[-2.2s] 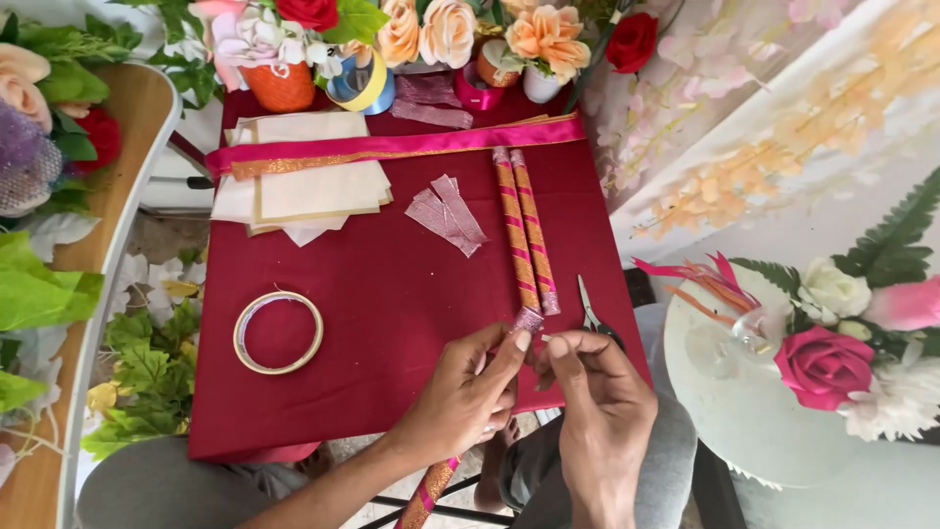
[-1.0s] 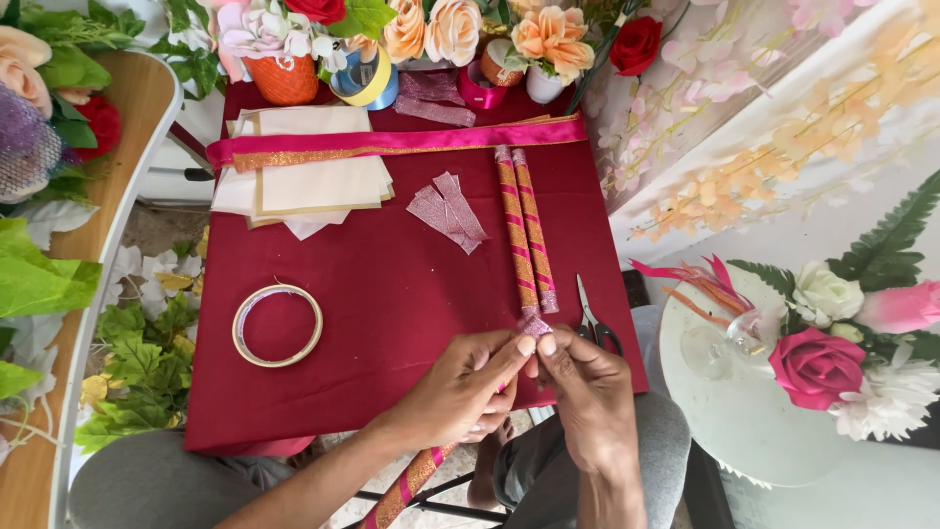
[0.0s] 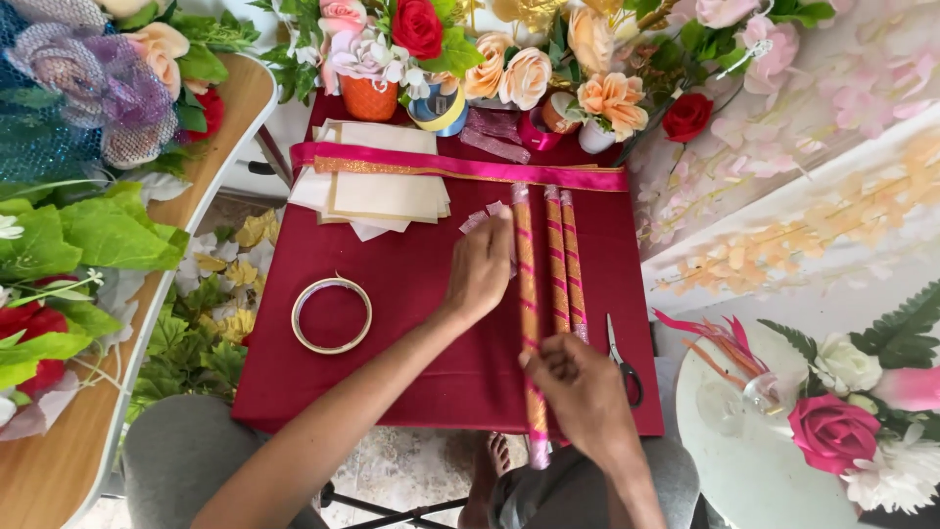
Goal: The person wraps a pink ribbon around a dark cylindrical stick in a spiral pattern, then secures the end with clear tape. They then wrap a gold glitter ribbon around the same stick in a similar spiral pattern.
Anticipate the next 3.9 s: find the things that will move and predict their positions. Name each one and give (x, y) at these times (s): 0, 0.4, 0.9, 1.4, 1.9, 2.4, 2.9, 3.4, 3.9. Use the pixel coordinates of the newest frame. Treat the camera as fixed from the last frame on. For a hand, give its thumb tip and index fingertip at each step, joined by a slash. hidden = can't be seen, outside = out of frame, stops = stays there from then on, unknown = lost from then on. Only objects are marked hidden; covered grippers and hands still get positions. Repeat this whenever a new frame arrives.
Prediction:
long stick wrapped in gold and pink ribbon: (530, 323) (549, 295) (545, 294) (547, 297) (546, 284) stops
left hand: (504, 213)/(498, 253) (525, 255)/(523, 242) (513, 260)/(510, 241) (512, 261)/(506, 246) (523, 295)/(511, 249) (482, 517)/(476, 511) outside/(419, 520) outside/(424, 528) outside/(416, 525)
right hand: (524, 356)/(534, 370) (541, 327)/(558, 324) (538, 329)/(559, 324) (537, 328)/(560, 321) (637, 457)/(639, 458) (600, 523)/outside outside (530, 519)/(549, 518) (561, 503)/(579, 499)

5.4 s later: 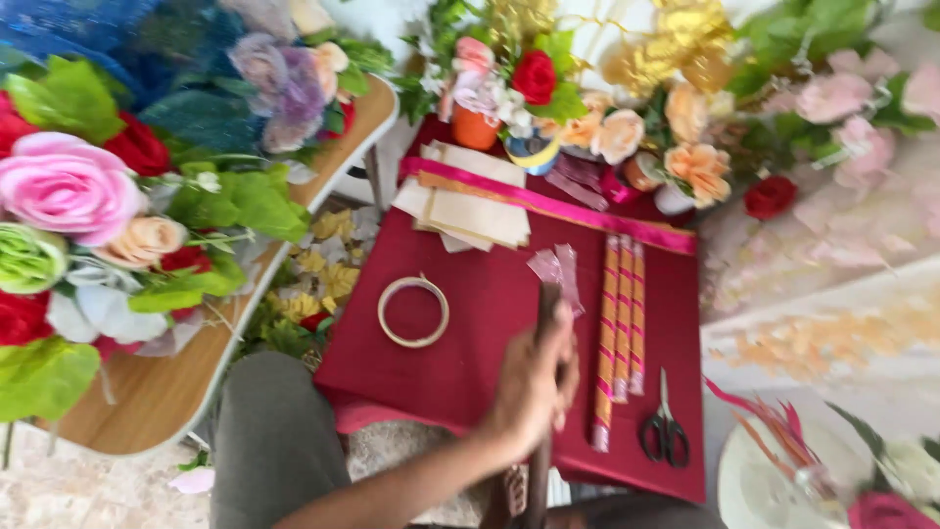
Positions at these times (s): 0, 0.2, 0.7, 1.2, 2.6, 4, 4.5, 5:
dark cylindrical stick: (540, 433) (456, 374) (423, 337) (426, 338) (473, 397) (468, 393) (473, 378) (481, 390)
pink satin ribbon strip: (546, 204) (546, 204) (574, 217) (581, 216) (565, 469) (514, 447) (541, 418) (539, 418)
left hand: (564, 320)/(566, 370) (460, 231)/(471, 281) (431, 230)/(442, 281) (435, 231)/(443, 282) (544, 344)/(547, 366) (534, 327)/(544, 341) (501, 290)/(512, 354) (526, 304)/(510, 356)
right hand: (570, 469)/(544, 499) (531, 298)/(537, 305) (451, 178)/(454, 168) (468, 142)/(467, 151) (584, 374)/(609, 374) (553, 460)/(576, 414) (548, 354)/(551, 336) (550, 343)/(550, 332)

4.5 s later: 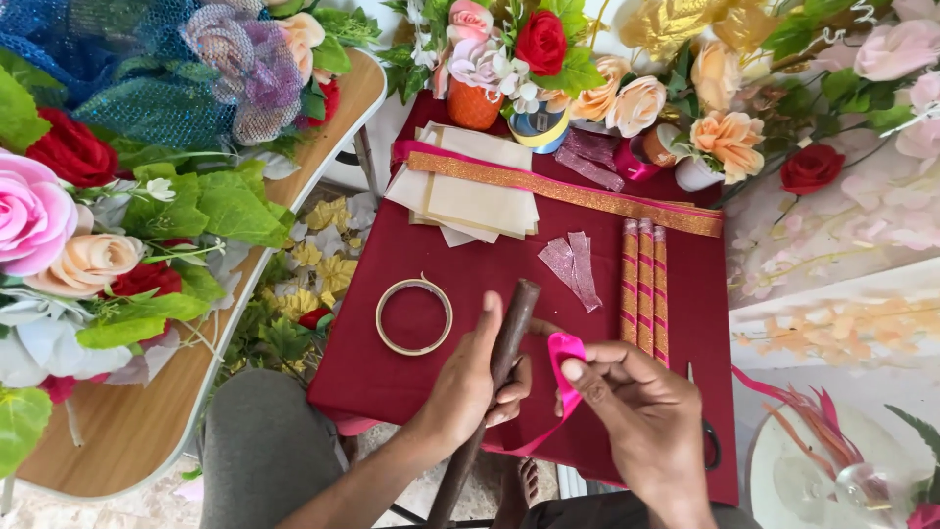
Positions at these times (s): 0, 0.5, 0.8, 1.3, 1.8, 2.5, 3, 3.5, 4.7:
dark cylindrical stick: (482, 411) (492, 423) (507, 434) (500, 436) (496, 440) (493, 434) (461, 408) (480, 433) (466, 441)
pink satin ribbon strip: (555, 422) (558, 414) (574, 412) (567, 417) (563, 419) (557, 421) (533, 416) (547, 429) (574, 429)
small piece of clear tape: hidden hidden hidden hidden hidden hidden hidden outside (607, 394)
left hand: (509, 308)/(525, 379) (538, 321)/(523, 379) (569, 353)/(565, 377) (571, 359)/(574, 385) (567, 353)/(545, 396) (564, 346)/(550, 390) (536, 366)/(541, 383) (553, 383)/(504, 425) (589, 394)/(555, 437)
right hand: (567, 377)/(568, 356) (567, 362)/(567, 348) (584, 361)/(582, 360) (583, 356)/(587, 359) (574, 357)/(580, 363) (572, 359)/(574, 364) outside outside (621, 401)/(616, 396)

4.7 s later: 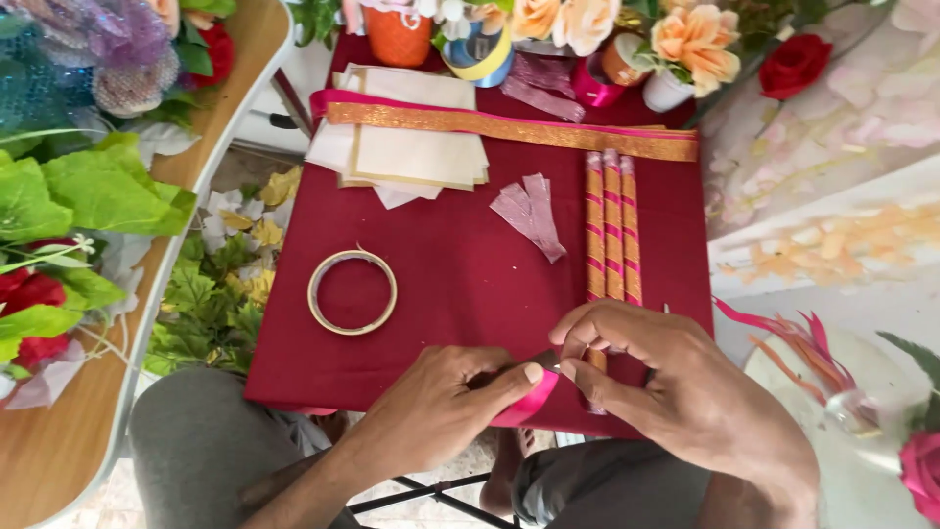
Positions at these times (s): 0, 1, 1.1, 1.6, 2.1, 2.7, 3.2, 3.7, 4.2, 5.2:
dark cylindrical stick: (404, 433) (401, 425) (401, 424) (398, 427) (398, 431) (399, 434) (416, 436) (468, 376) (489, 368) (507, 366)
pink satin ribbon strip: (526, 406) (529, 398) (528, 399) (526, 400) (529, 401) (532, 399) (527, 400) (549, 362) (586, 359) (605, 356)
small piece of clear tape: (557, 366) (554, 367) (553, 366) (548, 365) (549, 365) (550, 362) (550, 349) (546, 258) hidden hidden
left hand: (539, 367)/(508, 415) (547, 368)/(485, 403) (545, 373)/(500, 399) (539, 381)/(514, 393) (544, 368)/(503, 412) (537, 374)/(509, 385) (538, 365)/(514, 386) (539, 265)/(515, 339) (542, 243)/(519, 328) (563, 270)/(531, 346)
right hand: (572, 373)/(567, 367) (563, 380)/(559, 371) (563, 378)/(559, 370) (552, 374)/(557, 368) (554, 380)/(554, 361) (546, 352)/(555, 370) (547, 363)/(550, 357) (549, 310)/(546, 328) (558, 306)/(571, 330) (577, 293)/(565, 299)

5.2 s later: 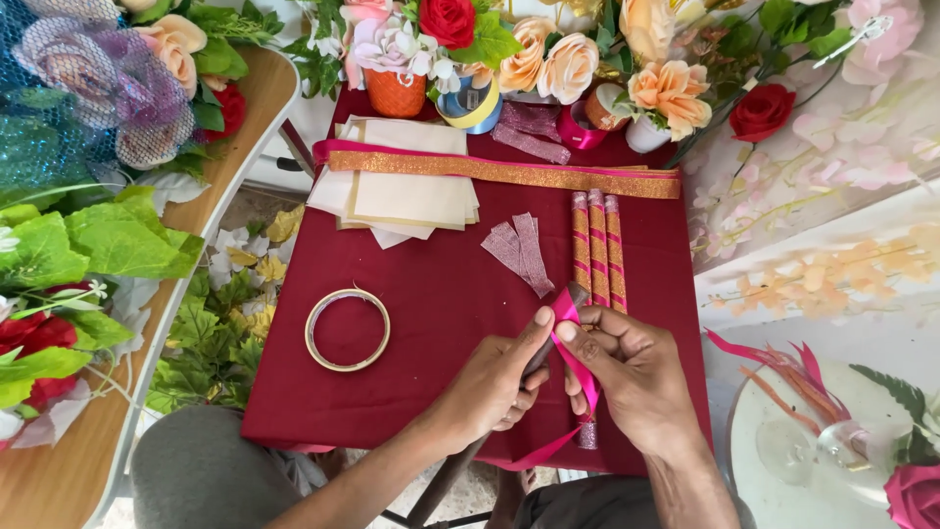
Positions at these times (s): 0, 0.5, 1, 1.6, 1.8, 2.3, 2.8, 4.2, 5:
dark cylindrical stick: (496, 404) (491, 397) (498, 395) (497, 402) (504, 402) (515, 403) (513, 375) (513, 378) (530, 382)
left hand: (548, 310)/(520, 384) (527, 292)/(506, 369) (527, 294)/(507, 375) (531, 306)/(501, 383) (535, 303)/(515, 391) (554, 318)/(527, 389) (536, 279)/(523, 359) (536, 289)/(516, 374) (555, 307)/(536, 380)
right hand: (562, 332)/(552, 338) (555, 334)/(556, 357) (551, 336)/(558, 361) (552, 349)/(527, 336) (557, 346)/(537, 339) (567, 330)/(559, 338) (566, 318)/(568, 348) (558, 328)/(564, 352) (570, 323)/(565, 333)

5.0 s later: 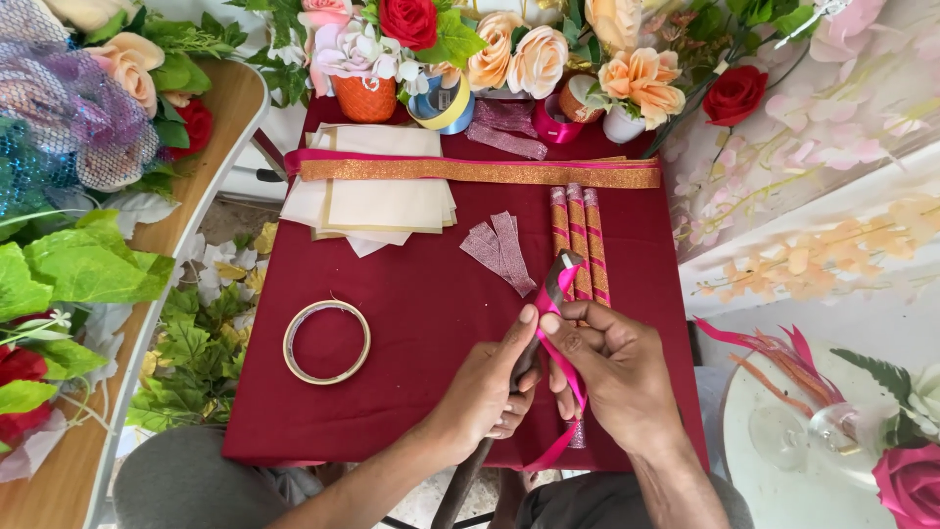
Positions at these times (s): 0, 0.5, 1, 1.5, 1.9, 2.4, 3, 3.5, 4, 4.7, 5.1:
dark cylindrical stick: (510, 385) (494, 376) (496, 375) (491, 379) (489, 385) (506, 377) (498, 370) (496, 373) (515, 375) (505, 365) (502, 369)
small piece of clear tape: (566, 260) (538, 239) (542, 242) hidden hidden hidden hidden hidden hidden hidden hidden
left hand: (531, 307)/(516, 382) (506, 287)/(493, 366) (511, 290)/(494, 370) (512, 293)/(490, 375) (512, 296)/(487, 377) (530, 309)/(509, 378) (511, 293)/(496, 367) (515, 297)/(495, 376) (532, 308)/(524, 390) (512, 297)/(502, 371) (511, 295)/(509, 380)
right hand: (547, 323)/(544, 333) (536, 330)/(537, 353) (535, 331)/(538, 355) (532, 336)/(536, 358) (532, 339)/(511, 324) (543, 327)/(532, 338) (537, 329)/(542, 356) (535, 334)/(540, 357) (547, 328)/(536, 336) (539, 332)/(543, 359) (538, 332)/(545, 360)

